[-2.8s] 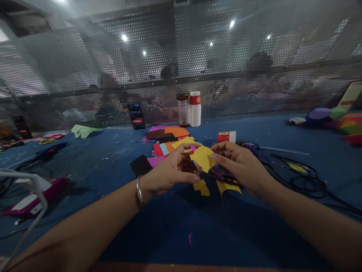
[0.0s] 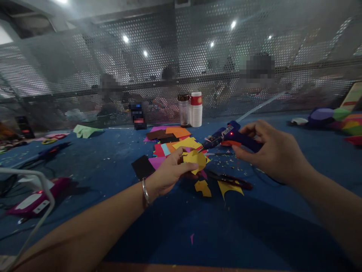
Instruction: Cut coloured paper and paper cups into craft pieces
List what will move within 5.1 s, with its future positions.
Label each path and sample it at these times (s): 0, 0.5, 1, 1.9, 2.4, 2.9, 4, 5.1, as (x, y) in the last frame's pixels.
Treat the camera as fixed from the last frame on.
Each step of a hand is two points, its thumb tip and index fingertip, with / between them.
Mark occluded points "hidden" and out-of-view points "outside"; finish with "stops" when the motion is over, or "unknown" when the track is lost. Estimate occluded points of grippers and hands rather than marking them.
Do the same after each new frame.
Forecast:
paper cup base craft with yellow paper circle: (196, 161) (197, 162) (197, 161) (197, 162) (197, 162) (192, 155) (192, 154) (190, 151)
blue hot glue gun: (229, 134) (229, 134) (229, 134) (228, 134) (228, 134) (233, 129) (229, 132) (259, 119)
left hand: (201, 167)/(196, 153) (202, 167)/(196, 153) (202, 167)/(195, 155) (202, 167)/(195, 156) (206, 167)/(195, 156) (201, 160)/(189, 149) (202, 160)/(188, 149) (199, 156)/(183, 147)
right hand: (231, 147)/(242, 139) (232, 146)/(240, 139) (233, 146)/(239, 139) (234, 146)/(238, 139) (234, 146)/(237, 139) (237, 142)/(242, 135) (234, 144)/(238, 138) (257, 130)/(268, 124)

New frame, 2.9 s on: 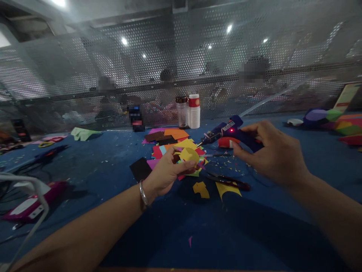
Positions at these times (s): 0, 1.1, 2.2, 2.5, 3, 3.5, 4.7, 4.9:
blue hot glue gun: (229, 131) (226, 133) (255, 121) (272, 129) (251, 146) (248, 150) stops
right hand: (233, 143)/(239, 137) (231, 145)/(235, 139) (254, 131)/(264, 126) (267, 133)/(278, 132) (243, 147)/(253, 149) (208, 183)/(204, 181) (200, 165)/(204, 168) (200, 166)/(203, 168)

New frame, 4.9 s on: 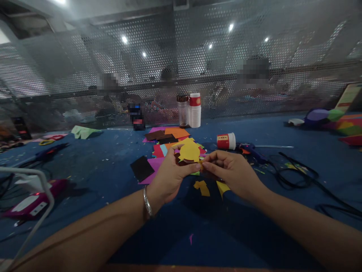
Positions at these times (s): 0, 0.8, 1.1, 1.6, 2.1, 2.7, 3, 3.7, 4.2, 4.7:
paper cup base craft with yellow paper circle: (189, 152) (191, 154) (191, 154) (192, 154) (192, 156) (190, 155) (188, 154) (190, 155) (193, 155) (198, 162)
small yellow paper rectangle: hidden hidden hidden hidden hidden (199, 166) (200, 164) (189, 201) stops
small yellow paper tab: (202, 160) (201, 164) (201, 165) (202, 166) (202, 170) hidden hidden (198, 162) (202, 167) (203, 172)
left hand: (204, 166)/(187, 147) (205, 169)/(188, 147) (204, 169)/(187, 146) (205, 169)/(189, 146) (203, 172)/(189, 148) (200, 169)/(186, 148) (201, 164)/(184, 147) (206, 167)/(187, 147) (205, 168)/(190, 147) (204, 167)/(194, 155)
right hand: (201, 165)/(204, 167) (204, 166)/(204, 167) (203, 164)/(204, 167) (203, 164)/(204, 167) (206, 160)/(207, 163) (206, 166)/(203, 166) (204, 170)/(201, 163) (204, 167)/(201, 165) (205, 166)/(205, 169) (209, 155)/(210, 158)

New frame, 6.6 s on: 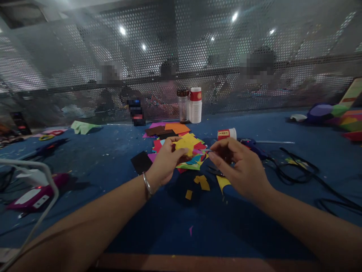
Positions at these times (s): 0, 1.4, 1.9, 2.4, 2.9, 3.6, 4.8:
paper cup base craft with yellow paper circle: (184, 146) (179, 141) (179, 141) (181, 142) (183, 142) (200, 156) (206, 165)
left hand: (190, 150)/(182, 141) (187, 144)/(178, 138) (182, 143)/(174, 138) (184, 146)/(179, 139) (185, 147)/(180, 140) (200, 162)/(196, 149) (210, 168)/(197, 159)
right hand: (209, 155)/(210, 155) (192, 192)/(189, 192) (210, 184)/(204, 182) (209, 182)/(208, 185) (211, 176)/(206, 175) (209, 151)/(210, 152) (202, 156)/(206, 155)

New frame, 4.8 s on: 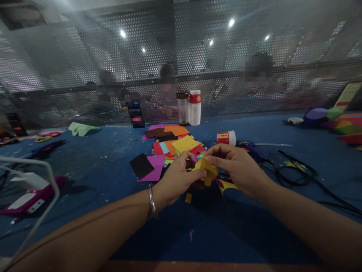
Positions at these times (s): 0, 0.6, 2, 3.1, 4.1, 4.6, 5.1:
paper cup base craft with yellow paper circle: (206, 168) (208, 170) (202, 169) (201, 158) (204, 160) (196, 157) (201, 192)
left hand: (210, 172)/(197, 162) (215, 175)/(204, 161) (205, 159)/(200, 163) (199, 166)/(199, 159) (207, 168)/(202, 159) (199, 160)/(195, 152) (203, 188)/(202, 185)
right hand: (203, 159)/(207, 158) (203, 158)/(206, 158) (203, 160)/(207, 159) (213, 144)/(210, 157) (208, 157)/(208, 151) (211, 151)/(210, 151) (218, 175)/(222, 178)

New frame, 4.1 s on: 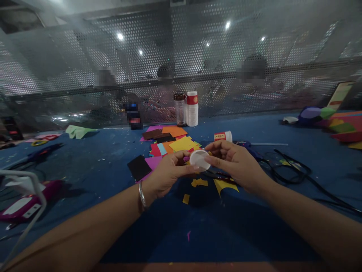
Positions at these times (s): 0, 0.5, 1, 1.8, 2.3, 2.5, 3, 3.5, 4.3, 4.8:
paper cup base craft with yellow paper circle: (200, 160) (192, 158) (198, 192) (196, 196) stops
translucent pen with black tip: hidden hidden (214, 153) (210, 152) (214, 143) (238, 141) (218, 171) (215, 172) (213, 175) (213, 175)
left hand: (203, 169)/(198, 160) (195, 160)/(192, 153) (199, 188)/(199, 185) (192, 162)/(192, 160) (195, 213)/(198, 180) (196, 214)/(200, 181) (195, 214)/(201, 186) (192, 212)/(200, 187) stops
right hand: (203, 158)/(204, 152) (207, 151)/(206, 152) (215, 175)/(218, 178) (216, 154)/(214, 155) (218, 149)/(217, 149) (225, 151)/(224, 152) (210, 180)/(209, 185) (207, 181)/(206, 186) (205, 181)/(205, 189) (206, 182)/(206, 190)

